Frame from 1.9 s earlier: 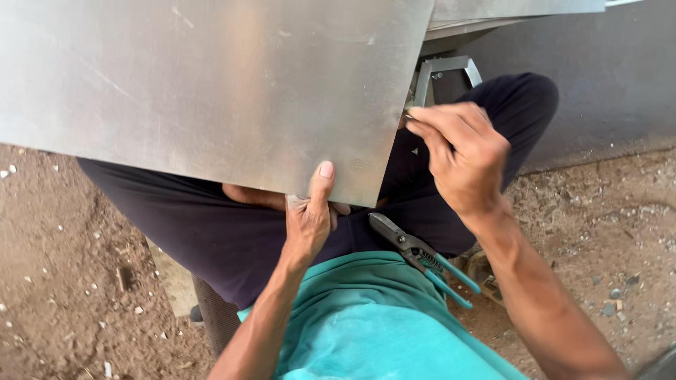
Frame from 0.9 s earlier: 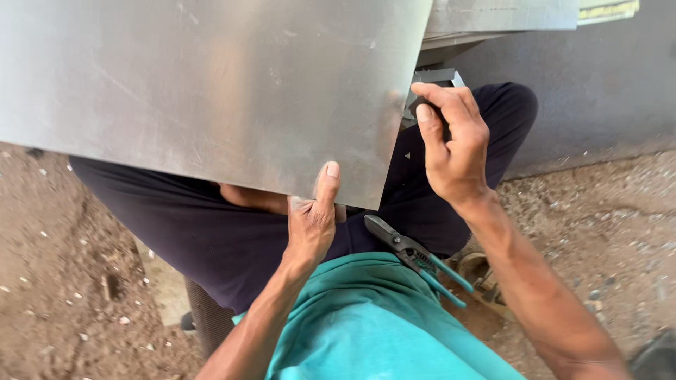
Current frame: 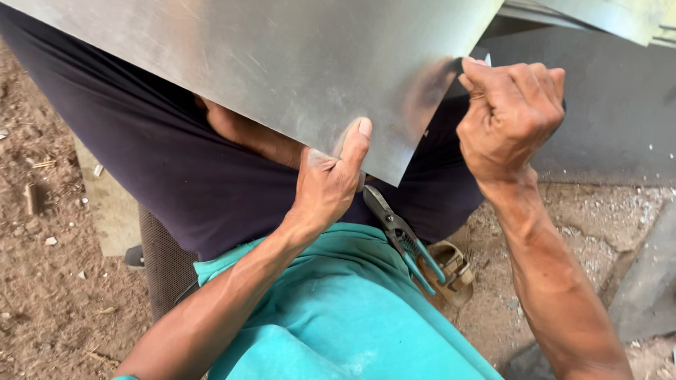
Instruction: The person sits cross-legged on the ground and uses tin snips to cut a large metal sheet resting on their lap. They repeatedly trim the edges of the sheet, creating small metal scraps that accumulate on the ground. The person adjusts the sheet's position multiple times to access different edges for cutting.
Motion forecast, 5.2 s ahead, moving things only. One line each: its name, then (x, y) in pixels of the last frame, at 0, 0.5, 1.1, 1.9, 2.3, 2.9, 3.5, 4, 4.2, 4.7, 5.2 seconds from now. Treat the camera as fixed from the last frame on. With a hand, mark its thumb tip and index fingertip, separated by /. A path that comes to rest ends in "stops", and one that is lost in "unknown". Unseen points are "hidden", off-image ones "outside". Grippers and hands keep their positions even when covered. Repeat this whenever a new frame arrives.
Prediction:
smooth large metal sheet: (285, 58) (255, 40) (392, 26) (384, 68) (275, 68) (230, 61) (250, 61) (262, 68) (259, 66) (196, 32) (89, 71)
teal-handled tin snips: (399, 232) (399, 232) (448, 216) (439, 213) (393, 213) (312, 174) (328, 169) (332, 168) (327, 161) (352, 162) (262, 135)
small dark notched metal marking gauge: (456, 66) (410, 207) stops
rectangular metal offcut strip: hidden hidden hidden hidden hidden hidden hidden (305, 152) (265, 160) (197, 121) (197, 121)
left hand: (366, 129)/(354, 173) (287, 131)/(286, 140) (480, 126)/(472, 124) (484, 132)/(480, 132) (179, 128)/(178, 126) (199, 166)/(209, 161) (230, 172)/(244, 180) (268, 183)/(276, 188) (222, 183)/(223, 186) (196, 155)/(225, 164) (47, 197)/(50, 168)
right hand: (463, 74)/(466, 77) (438, 283)/(453, 247) (448, 277)/(430, 249) (430, 261)/(418, 250) (408, 263)/(385, 242) (334, 235)/(308, 209) (341, 218)/(334, 212) (351, 209)/(350, 207) (356, 207)/(354, 204) (374, 199)/(359, 193) (292, 190)/(272, 174)

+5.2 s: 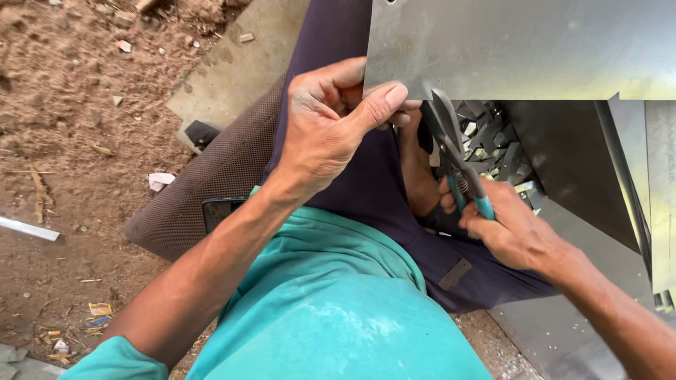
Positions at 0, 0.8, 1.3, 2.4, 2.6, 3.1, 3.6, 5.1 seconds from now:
smooth large metal sheet: (518, 47) (542, 79) (606, 142) (566, 68) (546, 85) (523, 65) outside hidden
teal-handled tin snips: (456, 158) (515, 237) (551, 270) (508, 235) (502, 208) (481, 199) (448, 255) (462, 325)
short metal offcut strip: hidden hidden hidden hidden hidden (532, 146) (558, 128) hidden
left hand: (398, 94)/(408, 72) (558, 154)/(541, 146) (604, 238)/(588, 225) (530, 176)/(514, 171) (514, 153)/(507, 150) (504, 142)/(497, 131) (550, 122)/(538, 104) (453, 182)/(468, 162)
right hand: (471, 224)/(449, 194) (473, 291)/(456, 258) (481, 288)/(492, 248) (488, 276)/(480, 265) (486, 259)/(474, 238) (476, 260)/(470, 257) (437, 304)/(443, 298) (510, 255)/(512, 246)

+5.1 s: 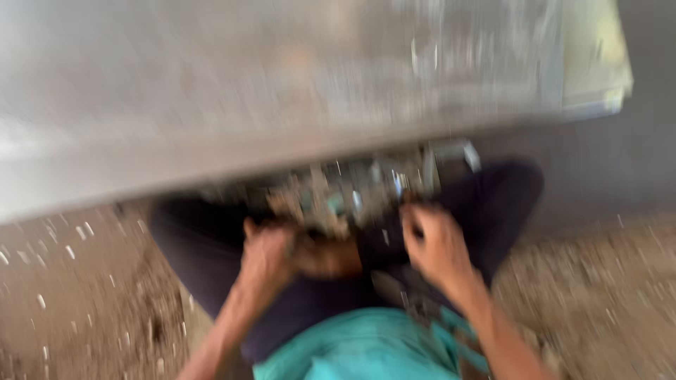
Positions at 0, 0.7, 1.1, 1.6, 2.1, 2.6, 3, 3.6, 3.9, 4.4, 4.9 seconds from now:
mottled large metal sheet with ring mark: (285, 63) (285, 63) (285, 63) (266, 101) (304, 116) (318, 117) (269, 115) outside (250, 41) outside (318, 5)
left hand: (306, 248)/(301, 229) (274, 257)/(263, 234) (281, 229)/(280, 203) (367, 210)/(387, 198) (382, 243)/(390, 222) (331, 227)/(313, 196) (238, 253)/(229, 233) (251, 166)/(270, 107) (204, 179)/(232, 124) outside (280, 121)/(310, 83)
right hand: (407, 235)/(406, 225) (491, 137)/(519, 109) (519, 112)/(555, 84) (515, 100)/(540, 74) (516, 105)/(530, 89) (514, 99)/(534, 81) (503, 107)/(531, 88) (624, 94)/(627, 84) (602, 204)/(605, 177) outside (642, 152)/(651, 133)

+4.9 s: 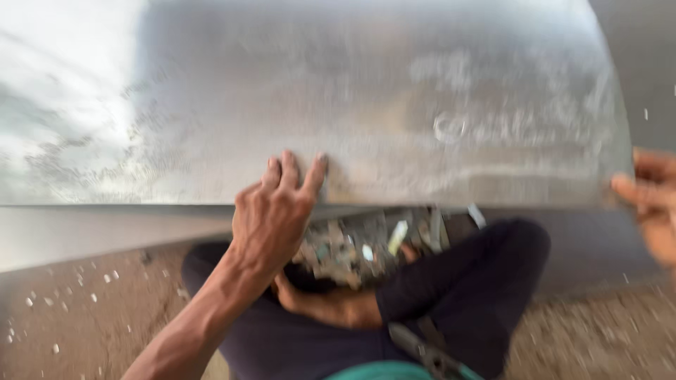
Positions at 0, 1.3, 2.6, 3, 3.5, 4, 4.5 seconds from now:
mottled large metal sheet with ring mark: (312, 106) (289, 217) (289, 217) (289, 217) (289, 217) (289, 217) (336, 186)
teal-handled tin snips: hidden outside outside outside outside (425, 368) (425, 368)
small dark notched metal marking gauge: hidden hidden hidden hidden hidden (449, 347) (475, 306)
left hand: (292, 184)/(315, 153) (339, 284)/(338, 278) (383, 279)/(411, 271) (368, 278)/(388, 262) (368, 283)/(391, 273) (406, 259)/(437, 239) (387, 232)/(430, 212)
right hand: (611, 186)/(615, 169) outside/(344, 376) outside outside outside (457, 342)/(468, 322) (475, 316)/(489, 309)

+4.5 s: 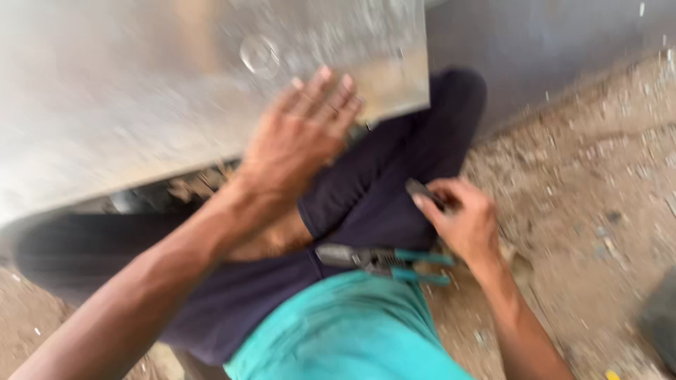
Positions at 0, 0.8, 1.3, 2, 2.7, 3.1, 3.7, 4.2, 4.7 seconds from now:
mottled large metal sheet with ring mark: (201, 84) (147, 127) (202, 97) (219, 114) (223, 121) (222, 119) (214, 119) (221, 125) (313, 109)
small dark notched metal marking gauge: (423, 194) (454, 262) (466, 197) (426, 129) (429, 123) (429, 138) (428, 158) (428, 173) (409, 172)
left hand: (308, 137)/(357, 96) (310, 190)/(310, 164) (305, 149)/(321, 153) (335, 145)/(357, 90) (338, 155)/(358, 85) (328, 145)/(362, 78) (325, 133)/(364, 78) (326, 150)/(359, 88) (283, 136)/(305, 122)
right hand: (425, 206)/(439, 194) (441, 269)/(454, 268) (473, 204)/(466, 181) (418, 122)/(427, 112) (430, 127)/(430, 113) (343, 161)/(347, 147) (356, 151)/(359, 149) (428, 151)/(432, 139) (408, 288)/(410, 254)

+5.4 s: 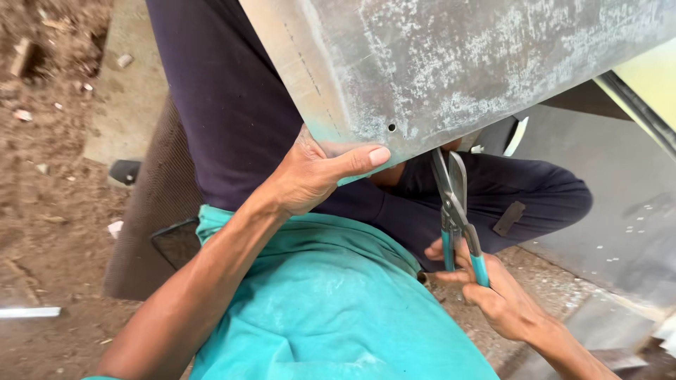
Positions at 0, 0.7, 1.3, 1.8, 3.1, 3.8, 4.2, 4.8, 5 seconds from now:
mottled large metal sheet with ring mark: (444, 63) (457, 71) (556, 74) (543, 96) (561, 44) (639, 74) (577, 73) (541, 83) (524, 72)
teal-handled tin snips: (457, 216) (459, 192) (486, 218) (478, 218) (561, 216) (528, 194) (525, 204) (490, 214) (484, 200)
left hand: (379, 154)/(386, 121) (358, 111)/(357, 107) (579, 174)/(573, 165) (569, 183)/(563, 171) (567, 156)/(556, 149) (660, 190)/(637, 170) (644, 187)/(618, 176) (466, 153)/(470, 79) (455, 146)/(454, 71)
right hand: (466, 288)/(437, 242) (478, 253)/(468, 246) (453, 272)/(456, 221) (447, 252)/(442, 233) (519, 271)/(513, 245) (490, 233)/(499, 210) (473, 232)/(473, 219) (509, 283)/(480, 236) (501, 267)/(474, 226)

